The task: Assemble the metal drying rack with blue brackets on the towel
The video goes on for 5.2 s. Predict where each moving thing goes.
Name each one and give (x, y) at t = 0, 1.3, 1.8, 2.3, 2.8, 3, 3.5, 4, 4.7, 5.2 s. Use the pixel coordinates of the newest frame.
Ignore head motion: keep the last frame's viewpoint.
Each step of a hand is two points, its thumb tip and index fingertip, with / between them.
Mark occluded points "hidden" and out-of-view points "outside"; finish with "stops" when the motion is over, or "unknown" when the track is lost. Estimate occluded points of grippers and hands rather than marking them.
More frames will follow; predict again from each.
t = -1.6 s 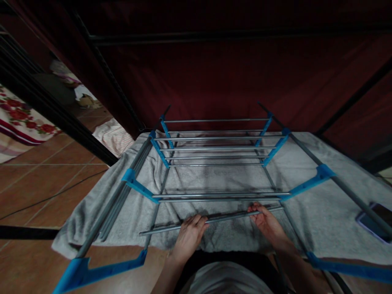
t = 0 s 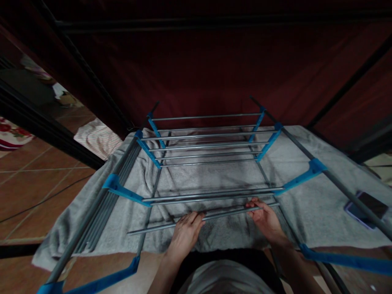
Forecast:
gray metal rod: (205, 218) (204, 212) (206, 209) (208, 206) (206, 205) (205, 204) (204, 204) (205, 202) (209, 198) (212, 196)
left hand: (203, 223)/(205, 218) (202, 218)/(203, 214) (202, 213)/(204, 204) (202, 211)/(203, 204) (201, 211)/(203, 204) (201, 210)/(203, 203) (201, 209)/(203, 202) (203, 207)/(205, 200) (208, 202)/(209, 195) (211, 200)/(212, 193)
right hand: (257, 203)/(257, 201) (266, 197)/(265, 195) (266, 195)/(264, 191) (265, 196)/(264, 191) (265, 195)/(265, 192) (265, 194)/(265, 192) (265, 191)/(263, 192) (267, 188)/(266, 191) (273, 185)/(272, 184) (277, 185)/(278, 185)

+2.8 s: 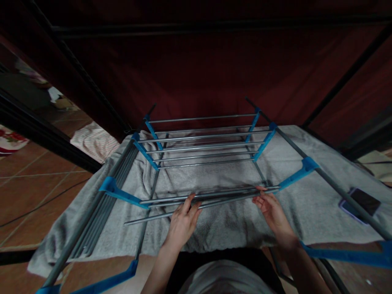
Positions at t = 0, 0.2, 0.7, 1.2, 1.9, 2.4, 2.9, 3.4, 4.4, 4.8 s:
gray metal rod: (204, 206) (203, 205) (202, 204) (202, 202) (206, 198) (209, 196) (209, 195) (209, 195) (213, 191) (213, 190)
left hand: (199, 211)/(201, 205) (199, 211)/(200, 204) (199, 209)/(201, 202) (201, 207)/(202, 200) (206, 202)/(207, 195) (208, 201)/(209, 194) (208, 201)/(209, 194) (208, 199)/(210, 193) (209, 195)/(210, 190) (209, 194)/(210, 189)
right hand: (261, 194)/(261, 191) (261, 193)/(261, 191) (261, 190)/(259, 191) (263, 187)/(262, 190) (268, 184)/(268, 183) (272, 183)/(273, 184) (273, 184)/(274, 184) (275, 184)/(274, 182) (268, 185)/(270, 185) (264, 185)/(265, 185)

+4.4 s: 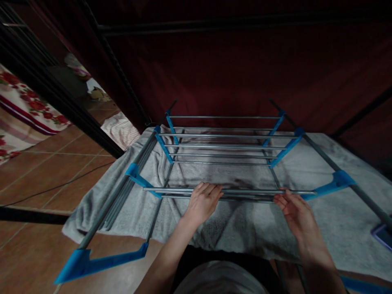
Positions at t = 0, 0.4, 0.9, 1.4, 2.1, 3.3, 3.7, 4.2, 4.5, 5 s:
left hand: (222, 194)/(222, 189) (222, 194)/(223, 189) (213, 194)/(217, 184) (160, 194)/(152, 189) (141, 189)/(142, 185) (151, 171)/(146, 179) stops
right hand: (286, 194)/(288, 194) (282, 194)/(283, 194) (278, 193)/(279, 195) (277, 193)/(279, 194) (278, 192)/(280, 195) (276, 193)/(276, 194) (268, 194)/(266, 191) (259, 192)/(255, 189) (258, 192)/(254, 190) (228, 191)/(222, 188)

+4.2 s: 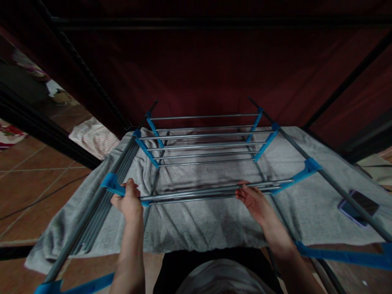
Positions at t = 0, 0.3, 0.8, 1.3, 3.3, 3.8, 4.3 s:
right hand: (245, 187)/(242, 185) (244, 187)/(241, 185) (216, 190)/(211, 188) (174, 208)/(166, 206) (134, 202)/(135, 202) (137, 200)/(136, 201) (137, 199)/(134, 197)

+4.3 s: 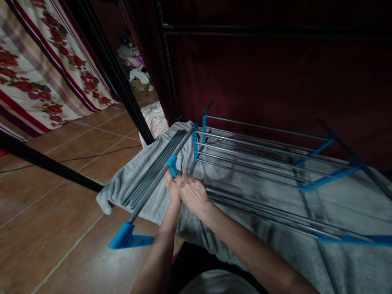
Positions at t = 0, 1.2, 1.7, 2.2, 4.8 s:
right hand: (183, 182)/(179, 179) (185, 180)/(180, 174) (184, 180)/(180, 176) (182, 179)/(180, 176) (215, 192)/(220, 193)

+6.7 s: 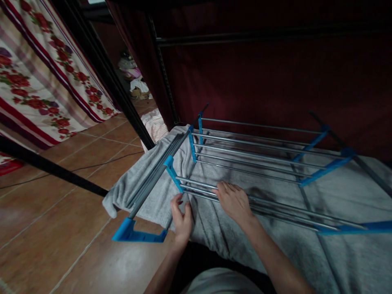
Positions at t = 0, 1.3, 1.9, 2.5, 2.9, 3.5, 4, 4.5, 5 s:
gray metal rod: (251, 198) (247, 200) (246, 198) (243, 197) (242, 197) (241, 197) (248, 197) stops
left hand: (186, 204)/(183, 196) (181, 169)/(181, 176) stops
right hand: (215, 191)/(219, 193) (264, 197)/(261, 200) (264, 198)/(261, 199) (320, 206)/(322, 211) (322, 209)/(319, 213) (325, 216)/(316, 210) (313, 216)/(342, 211) (329, 227)/(341, 225) (301, 214)/(297, 213)

